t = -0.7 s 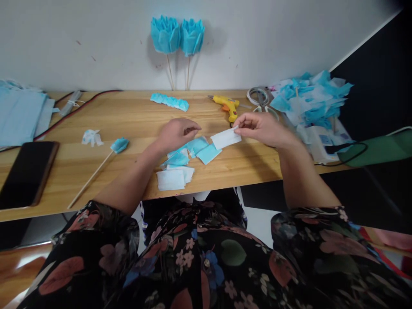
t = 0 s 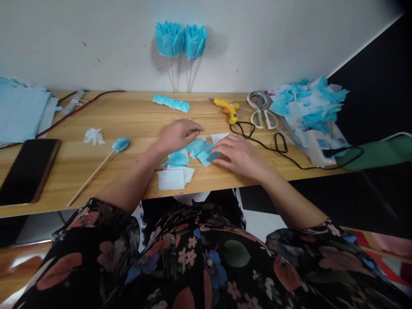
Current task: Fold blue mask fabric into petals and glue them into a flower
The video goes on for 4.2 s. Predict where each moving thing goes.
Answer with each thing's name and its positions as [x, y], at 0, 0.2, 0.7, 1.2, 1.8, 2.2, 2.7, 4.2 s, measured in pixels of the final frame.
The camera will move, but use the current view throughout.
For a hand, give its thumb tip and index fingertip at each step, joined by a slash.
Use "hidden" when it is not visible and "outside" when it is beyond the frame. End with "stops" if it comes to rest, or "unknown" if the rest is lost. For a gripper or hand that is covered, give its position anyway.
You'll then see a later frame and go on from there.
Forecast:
white rectangular mask piece: [218, 138] [218, 138] [218, 138] [218, 141] [215, 146] [218, 147] stops
blue and white mask petal piece: [205, 157] [204, 158] [207, 135] [186, 111] [175, 105] [180, 106] [205, 100] [203, 104]
left hand: [198, 133]/[205, 132] [206, 146]/[213, 145] [199, 117]/[209, 122] [188, 109]/[188, 108] [179, 103]/[178, 102] [187, 108]/[184, 109] [184, 133]/[187, 129] [112, 161]/[110, 153]
right hand: [212, 160]/[211, 156] [210, 161]/[210, 165] [217, 132]/[221, 135] [222, 141]/[215, 134] [216, 136]/[208, 128] [192, 109]/[189, 110] [210, 100]/[210, 107] [207, 105]/[206, 110]

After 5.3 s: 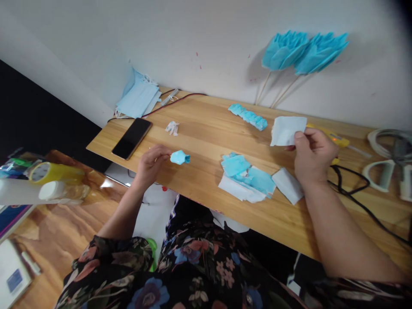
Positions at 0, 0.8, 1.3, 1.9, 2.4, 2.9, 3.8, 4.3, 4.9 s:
blue and white mask petal piece: [288, 131] [284, 130] [264, 139] [259, 127] [263, 129] [268, 126] [266, 131] [276, 128] [266, 128]
left hand: [169, 153]/[173, 158] [174, 142]/[175, 132] [275, 140]/[271, 135] [266, 126]/[260, 125] [266, 132]/[264, 130] [277, 132]/[271, 126] [263, 135]/[266, 122] [275, 138]/[272, 139] [267, 127]/[260, 136]
right hand: [295, 135]/[293, 137] [296, 131]/[291, 136] [275, 139]/[274, 128] [272, 144]/[270, 130] [274, 140]/[270, 141] [276, 136]/[277, 140] [271, 142]/[275, 121] [269, 141]/[280, 118] [283, 141]/[285, 117]

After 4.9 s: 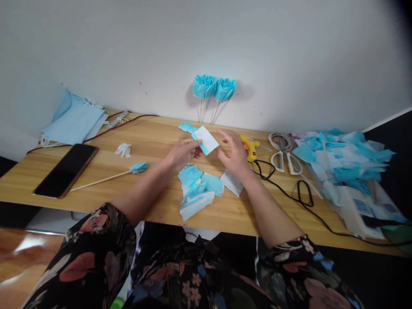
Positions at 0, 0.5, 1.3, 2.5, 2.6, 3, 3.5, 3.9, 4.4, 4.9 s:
blue and white mask petal piece: [205, 140] [205, 140] [209, 140] [210, 144] [209, 144] [213, 149] [213, 158] [213, 153] [215, 155] [212, 157]
left hand: [205, 140]/[203, 147] [207, 144]/[202, 152] [213, 147]/[206, 153] [209, 148]/[203, 153] [209, 148]/[203, 153] [212, 152]/[205, 157] [213, 159]/[207, 162] [211, 155]/[206, 158] [214, 155]/[207, 159] [211, 152]/[207, 158]
right hand: [219, 148]/[214, 131] [210, 150]/[208, 151] [213, 146]/[215, 136] [210, 149]/[209, 147] [211, 147]/[209, 146] [216, 144]/[209, 140] [212, 148]/[209, 139] [225, 137]/[217, 133] [210, 149]/[210, 146] [213, 149]/[211, 148]

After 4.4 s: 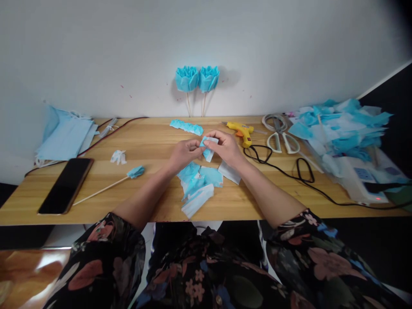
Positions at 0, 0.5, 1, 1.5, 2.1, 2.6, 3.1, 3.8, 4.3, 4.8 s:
blue and white mask petal piece: [209, 148] [206, 150] [206, 149] [204, 145] [205, 141] [205, 142] [200, 136] [198, 133] [200, 134] [202, 137]
yellow hot glue gun: [241, 130] [241, 130] [241, 130] [241, 130] [241, 130] [241, 130] [238, 129] [242, 120] [250, 117] [239, 128]
left hand: [208, 148]/[202, 153] [205, 145]/[202, 152] [205, 144]/[204, 149] [202, 139]/[200, 144] [201, 139]/[199, 146] [207, 143]/[201, 148] [200, 136]/[195, 145] [197, 135]/[193, 143] [198, 135]/[195, 144] [200, 138]/[197, 147]
right hand: [203, 142]/[203, 139] [206, 141]/[204, 141] [211, 142]/[207, 145] [212, 132]/[205, 132] [204, 141]/[208, 145] [204, 143]/[211, 148] [240, 125]/[245, 132] [245, 130]/[246, 129] [253, 118]/[241, 125] [238, 132]/[230, 146]

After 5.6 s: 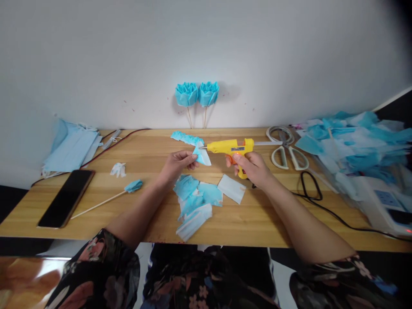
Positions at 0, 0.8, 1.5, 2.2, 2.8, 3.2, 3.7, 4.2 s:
blue and white mask petal piece: [202, 155] [200, 153] [196, 148] stops
left hand: [199, 155]/[196, 162] [197, 153]/[195, 161] [194, 150]/[192, 158] stops

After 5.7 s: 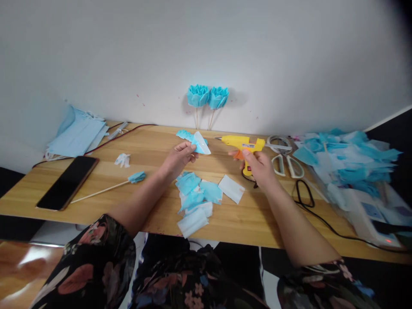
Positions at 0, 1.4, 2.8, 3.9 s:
yellow hot glue gun: [245, 145] [253, 149] stops
translucent glue stick: [317, 187] [317, 187] [317, 187] [298, 170]
right hand: [241, 148]/[234, 156] [258, 159]/[262, 165] [294, 159]/[300, 147] [291, 168]/[292, 169]

